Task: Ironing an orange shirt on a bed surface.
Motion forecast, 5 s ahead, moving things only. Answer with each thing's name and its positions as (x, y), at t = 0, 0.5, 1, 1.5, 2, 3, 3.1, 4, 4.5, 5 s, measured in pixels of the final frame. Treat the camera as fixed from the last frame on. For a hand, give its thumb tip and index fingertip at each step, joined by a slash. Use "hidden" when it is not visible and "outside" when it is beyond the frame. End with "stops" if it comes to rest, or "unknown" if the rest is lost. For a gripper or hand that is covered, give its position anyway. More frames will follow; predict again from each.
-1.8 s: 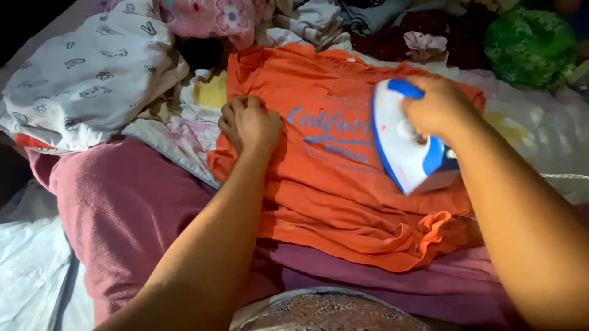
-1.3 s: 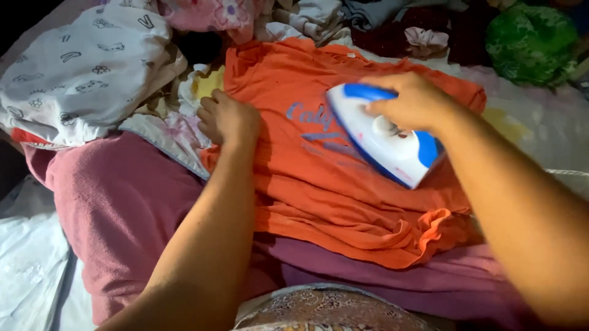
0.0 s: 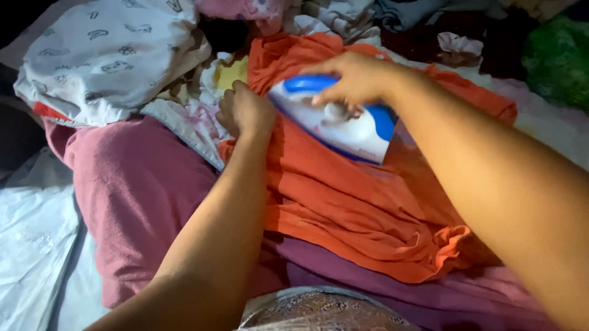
blue and white clothes iron: (337, 118) (471, 155) (495, 179) (469, 135) (455, 139) (505, 134) (507, 126) (408, 120) (455, 161) (339, 150)
orange California T-shirt: (361, 154) (367, 154) (368, 157) (365, 156) (367, 155) (375, 154) (375, 159) (369, 158) (371, 155) (370, 152)
left hand: (258, 99)/(242, 91) (258, 102)/(240, 90) (260, 104)/(244, 92) (257, 99)/(242, 91) (258, 105)/(243, 90) (260, 102)/(245, 91) (262, 102)/(248, 91) (256, 107)/(244, 92) (253, 102)/(238, 94) (243, 88)/(233, 93)
right hand: (315, 108)/(300, 73) (472, 122)/(486, 102) (492, 139)/(494, 124) (471, 96)/(474, 89) (451, 108)/(453, 90) (501, 98)/(522, 87) (505, 86)/(533, 75) (393, 108)/(391, 86) (440, 163)/(419, 131) (318, 136)/(308, 103)

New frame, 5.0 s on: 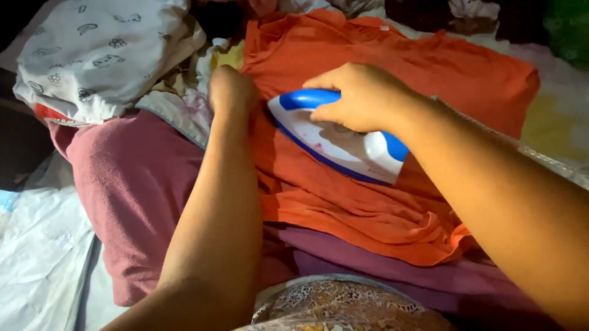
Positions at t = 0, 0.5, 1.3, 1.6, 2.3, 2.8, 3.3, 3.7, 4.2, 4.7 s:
blue and white clothes iron: (341, 136) (338, 90) (433, 173) (511, 176) (482, 138) (456, 164) (455, 158) (448, 133) (449, 151) (469, 185)
left hand: (243, 78)/(234, 84) (233, 75)/(227, 82) (236, 76)/(220, 70) (423, 168)/(418, 159) (464, 284)/(477, 278) (424, 181)/(418, 175) (395, 154)/(385, 120) (392, 154)/(383, 119) (391, 153)/(383, 119) (360, 141)/(343, 134)
right hand: (317, 123)/(306, 90) (315, 75)/(306, 47) (412, 151)/(409, 116) (522, 135)/(536, 116) (486, 106)/(490, 88) (444, 134)/(453, 102) (450, 128)/(462, 96) (443, 106)/(450, 74) (449, 129)/(454, 89) (467, 181)/(443, 137)

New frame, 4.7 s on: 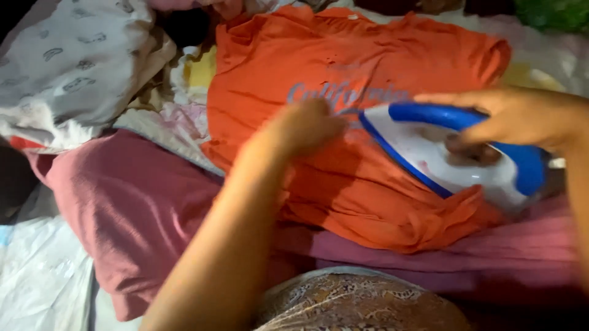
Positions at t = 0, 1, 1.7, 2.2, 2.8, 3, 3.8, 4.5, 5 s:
blue and white clothes iron: (457, 154) (397, 187) (366, 170) (362, 173) (429, 180) (487, 154) (492, 130) (490, 121) (485, 105)
orange California T-shirt: (348, 129) (349, 129) (335, 138) (346, 129) (351, 128) (355, 125) (348, 131) (346, 130) (347, 126)
left hand: (343, 123)/(326, 118) (246, 215)/(245, 207) (123, 184)/(129, 188) (238, 174)/(220, 155) (252, 190)/(230, 158) (256, 203)/(240, 156) (432, 229)/(430, 228) (434, 223)/(436, 221) (431, 222)/(429, 222)
right hand: (454, 151)/(427, 108) (395, 200)/(357, 171) (361, 178)/(323, 138) (347, 176)/(309, 148) (433, 191)/(389, 161) (484, 152)/(461, 115) (495, 88)/(501, 74) (496, 76)/(507, 54) (487, 61)/(501, 36)

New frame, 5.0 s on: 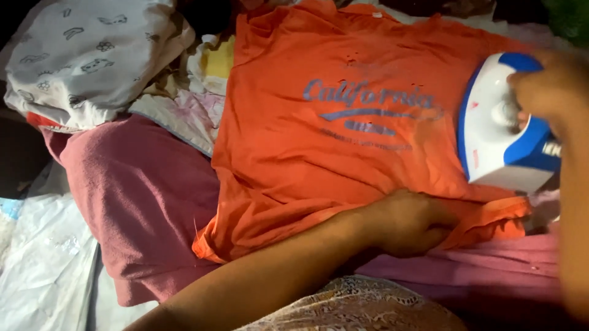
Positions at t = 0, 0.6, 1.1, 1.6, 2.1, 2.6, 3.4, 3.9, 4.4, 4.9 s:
blue and white clothes iron: (504, 121) (491, 134) (493, 111) (486, 122) (483, 127) (464, 111) (461, 118) (456, 118) (454, 120) (450, 122)
left hand: (445, 235)/(442, 235) (443, 237)/(449, 233) (445, 237)/(447, 235) (448, 232)/(459, 226) (450, 230)/(460, 226) (445, 236)/(448, 235) (447, 234)/(455, 228) (444, 235)/(447, 231) (445, 234)/(447, 232) (452, 236)/(467, 226)
right hand: (511, 77)/(527, 53) (497, 93)/(508, 73) (494, 68)/(495, 57) (483, 81)/(492, 52) (476, 83)/(474, 68) (453, 76)/(456, 49) (450, 79)/(457, 55) (448, 84)/(452, 56) (444, 89)/(447, 59) (440, 92)/(438, 67)

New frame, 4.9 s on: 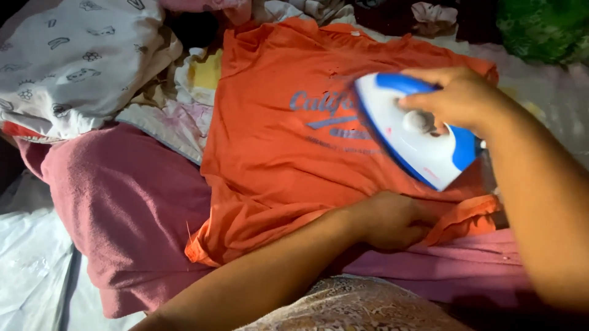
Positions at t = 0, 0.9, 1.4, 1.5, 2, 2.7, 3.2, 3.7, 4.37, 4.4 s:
blue and white clothes iron: (416, 129) (403, 132) (402, 128) (410, 122) (402, 120) (398, 115) (389, 113) (380, 116) (379, 105) (380, 105)
left hand: (426, 233)/(438, 223) (421, 235)/(428, 231) (419, 235)/(423, 230) (421, 235)/(422, 234) (419, 234)/(420, 233) (419, 234)/(423, 233) (418, 233)/(429, 229) (419, 234)/(421, 233) (418, 235)/(430, 231) (418, 235)/(430, 232)
right hand: (405, 103)/(402, 81) (395, 108)/(391, 81) (389, 105)/(386, 79) (395, 95)/(395, 83) (391, 95)/(387, 81) (386, 95)/(386, 72) (378, 90)/(380, 69) (373, 104)/(365, 78) (363, 88)/(364, 71) (364, 83)/(367, 70)

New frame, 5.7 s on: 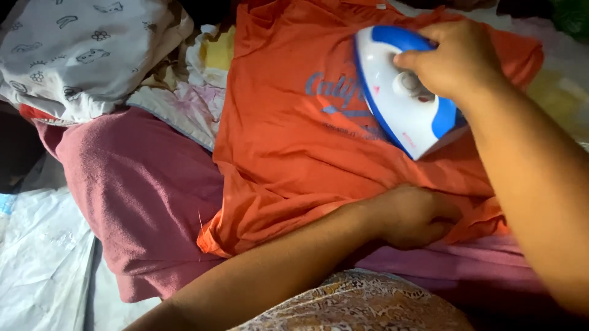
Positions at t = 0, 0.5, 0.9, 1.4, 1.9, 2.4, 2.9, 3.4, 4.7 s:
blue and white clothes iron: (407, 90) (402, 107) (403, 100) (401, 98) (396, 105) (394, 120) (401, 118) (437, 109) (478, 135)
left hand: (447, 229)/(455, 225) (447, 231)/(453, 229) (447, 229)/(453, 227) (446, 227)/(452, 225) (446, 226)/(452, 224) (444, 228)/(450, 227) (443, 227)/(449, 225) (445, 230)/(450, 229) (348, 121)/(327, 88)
right hand: (395, 69)/(401, 54) (385, 88)/(385, 65) (389, 79)/(387, 59) (387, 73)/(388, 54) (383, 85)/(384, 60) (386, 100)/(380, 70) (386, 93)/(383, 61) (436, 76)/(445, 42) (481, 102)/(492, 78)

